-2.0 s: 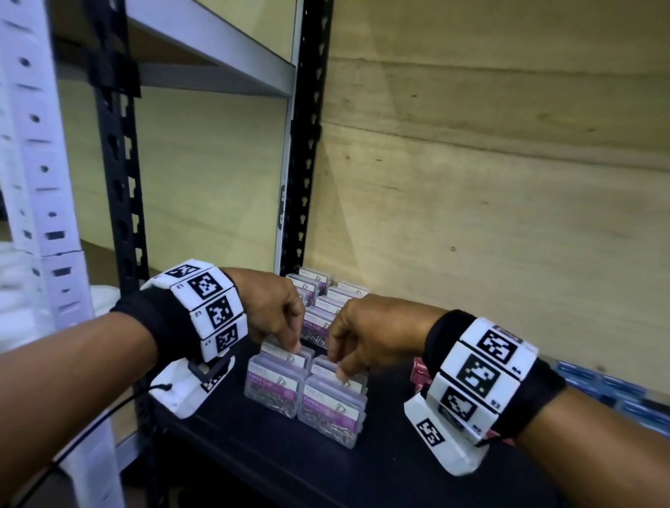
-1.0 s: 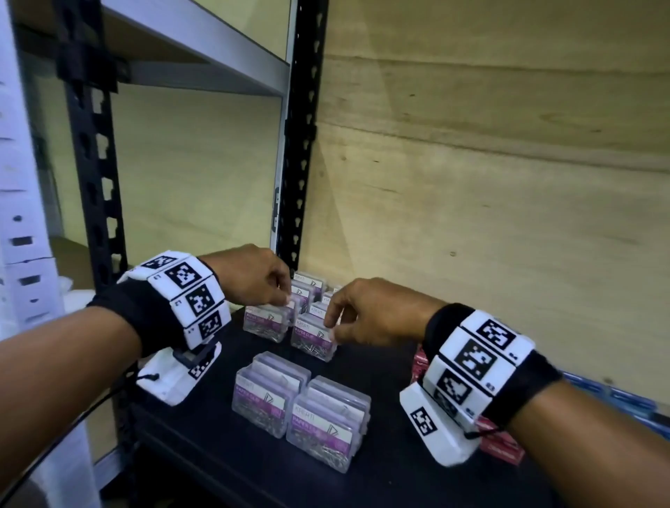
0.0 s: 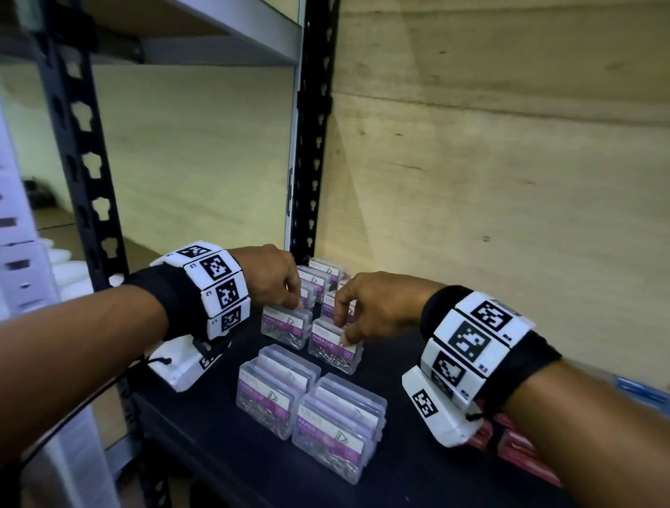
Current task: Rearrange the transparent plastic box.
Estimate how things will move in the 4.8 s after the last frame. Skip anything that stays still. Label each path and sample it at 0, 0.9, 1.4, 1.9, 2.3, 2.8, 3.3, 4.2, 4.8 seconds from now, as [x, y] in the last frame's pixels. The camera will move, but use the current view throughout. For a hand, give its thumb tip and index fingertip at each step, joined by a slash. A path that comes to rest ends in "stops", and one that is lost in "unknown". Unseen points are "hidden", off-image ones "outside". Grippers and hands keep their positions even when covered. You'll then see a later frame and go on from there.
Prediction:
clear paper clip box with purple label: [285, 326] [298, 350] stops
clear paper clip box with purple label: [335, 347] [351, 376] [354, 376] [359, 382] stops
clear paper clip box with purple label: hidden [314, 296] [314, 296] [314, 296] [314, 296] [289, 293] [297, 307] [313, 339] [315, 340]
clear paper clip box with purple label: hidden [342, 315] [342, 315] [342, 315] [342, 315] [341, 316] [346, 328] [367, 361] [367, 365]
left hand: [301, 302]/[299, 304] [312, 336]/[318, 337] [314, 340]/[319, 340] [316, 347]/[321, 349] [326, 296]/[327, 299] [306, 277]/[305, 278] [316, 294]/[312, 292] [319, 334]/[327, 333] [320, 335]/[329, 334]
right hand: [338, 340]/[334, 326] [361, 379]/[348, 365] [358, 381]/[351, 368] [368, 392]/[356, 376] [354, 367]/[355, 358] [346, 309]/[344, 297] [352, 326]/[352, 314] [374, 370]/[369, 354] [378, 377]/[368, 362]

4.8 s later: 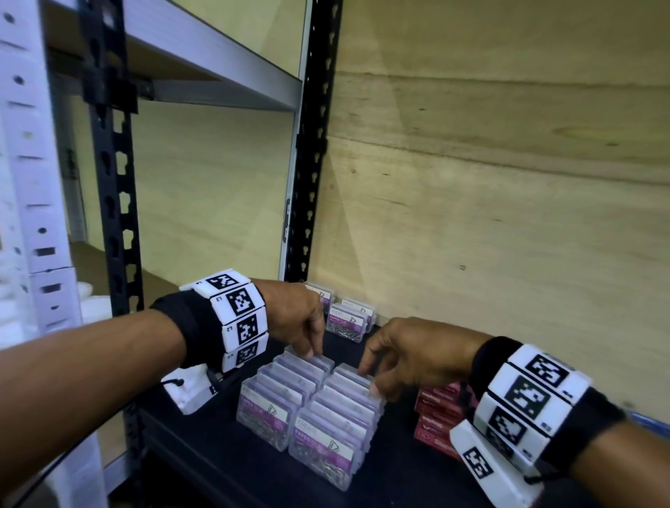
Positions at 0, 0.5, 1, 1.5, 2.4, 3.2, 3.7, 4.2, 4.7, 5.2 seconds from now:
clear paper clip box with purple label: hidden hidden hidden [304, 309] [311, 336] [318, 349] stops
clear paper clip box with purple label: [345, 324] [345, 324] [345, 324] [344, 321] [356, 349] [367, 367] stops
left hand: [315, 354]/[322, 353] [311, 356]/[321, 357] [316, 349]/[322, 353] [312, 293]/[314, 291] [318, 318]/[323, 318] [323, 345]/[328, 346] [325, 344]/[326, 344] [330, 306]/[321, 310] [319, 290]/[325, 281] [326, 295]/[331, 294]
right hand: [367, 392]/[358, 378] [365, 390]/[354, 376] [365, 388]/[356, 378] [357, 314]/[355, 304] [364, 346]/[361, 337] [377, 376]/[370, 367] [376, 376]/[367, 366] [371, 334]/[372, 334] [364, 308]/[360, 297] [368, 320]/[363, 312]

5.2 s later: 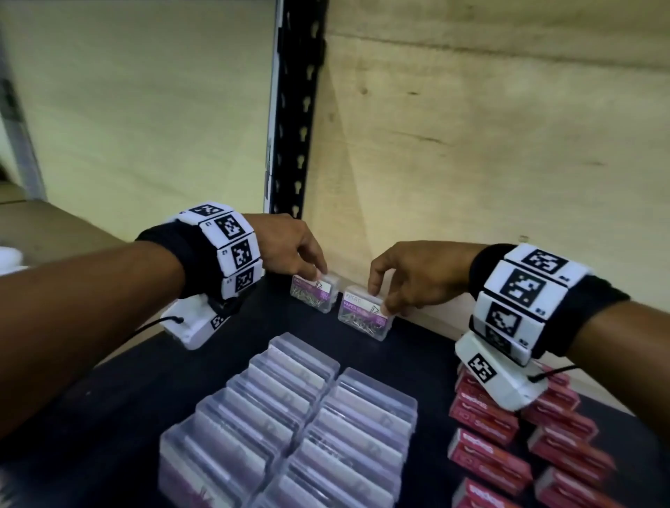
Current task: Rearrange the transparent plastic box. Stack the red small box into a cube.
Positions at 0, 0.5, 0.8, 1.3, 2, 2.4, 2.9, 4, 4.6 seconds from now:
clear paper clip box with purple label: [314, 291] [321, 329] [322, 339] [325, 352] hidden hidden hidden [311, 390] [311, 390]
clear paper clip box with purple label: [365, 313] [377, 357] [387, 373] [391, 387] [400, 430] stops
left hand: [321, 274]/[328, 271] [335, 308]/[338, 310] [336, 327]/[338, 330] [333, 344]/[338, 346] [484, 433]/[455, 399] outside/[516, 472] outside/[500, 491] outside outside
right hand: [379, 312]/[372, 299] [391, 358]/[380, 338] [401, 380]/[386, 360] [406, 401]/[386, 378] outside/[560, 476] outside outside outside outside

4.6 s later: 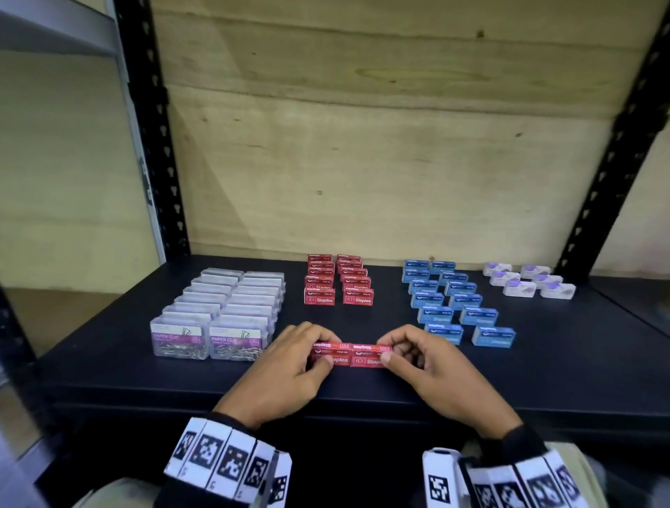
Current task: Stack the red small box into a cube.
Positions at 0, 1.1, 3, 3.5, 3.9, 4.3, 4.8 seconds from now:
small red staples box: [319, 297] [319, 297] [321, 324] [311, 344] [311, 344] [329, 344] [334, 343]
small red staples box: [358, 297] [358, 297] [372, 323] [382, 344] [382, 344] [372, 344] [368, 344]
left hand: [335, 352]/[343, 343] [346, 352]/[344, 336] [315, 303]/[316, 300] [300, 345]/[299, 342] [292, 354]/[305, 336] [327, 363]/[329, 341] [332, 360]/[332, 338]
right hand: [382, 358]/[379, 352] [377, 357]/[378, 338] [381, 319]/[381, 313] [396, 349]/[394, 345] [396, 369]/[399, 347] [379, 366]/[390, 351] [373, 367]/[379, 351]

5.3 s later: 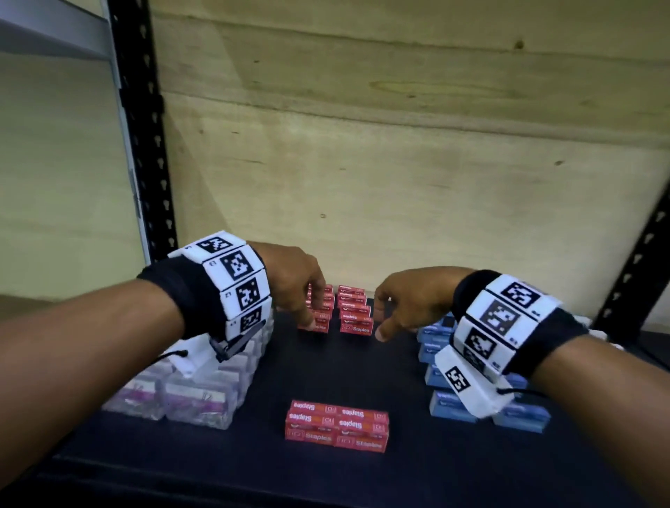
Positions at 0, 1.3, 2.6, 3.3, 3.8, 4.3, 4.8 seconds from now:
small red staples box: [315, 324] [314, 345] [308, 394] [315, 395] stops
small red staples box: [356, 326] [358, 352] [365, 400] stops
left hand: [317, 325]/[319, 308] [316, 325]/[315, 320] [282, 387]/[313, 390] [300, 389]/[326, 387] [290, 367]/[323, 364] [312, 299]/[317, 285] [314, 301]/[320, 296]
right hand: [373, 336]/[382, 326] [376, 353]/[373, 344] [388, 406]/[372, 399] [383, 405]/[360, 400] [386, 374]/[365, 375] [373, 305]/[371, 295] [366, 307]/[365, 305]

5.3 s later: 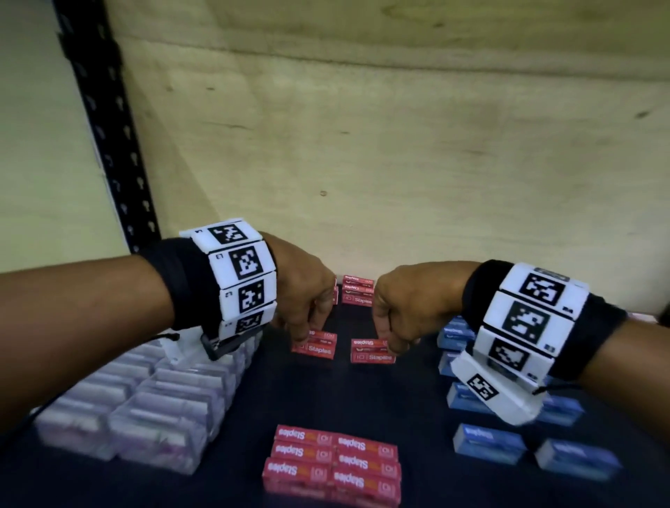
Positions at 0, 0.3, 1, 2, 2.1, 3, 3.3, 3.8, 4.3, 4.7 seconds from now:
small red staples box: [315, 345] [301, 400] [298, 425] [308, 425] stops
small red staples box: [373, 352] [381, 420] [385, 444] [368, 436] stops
small red staples box: [320, 295] [320, 295] [320, 295] [320, 295] [320, 295] [320, 295] [320, 295] [322, 296] [311, 363] [306, 405]
small red staples box: [357, 297] [357, 297] [357, 297] [357, 297] [357, 297] [357, 297] [357, 297] [357, 298] [372, 364] [378, 409]
left hand: [308, 335]/[318, 327] [292, 393]/[303, 382] [272, 421]/[307, 411] [281, 441]/[321, 418] [282, 441]/[322, 418] [305, 300]/[311, 291] [310, 291]/[313, 281] [304, 283]/[314, 285] [298, 348]/[309, 346] [296, 404]/[302, 388]
right hand: [392, 344]/[388, 345] [406, 411]/[401, 412] [417, 456]/[385, 435] [402, 473]/[367, 438] [402, 475]/[367, 440] [384, 301]/[373, 289] [375, 293]/[365, 281] [373, 296]/[370, 290] [396, 353]/[388, 357] [401, 409]/[392, 398]

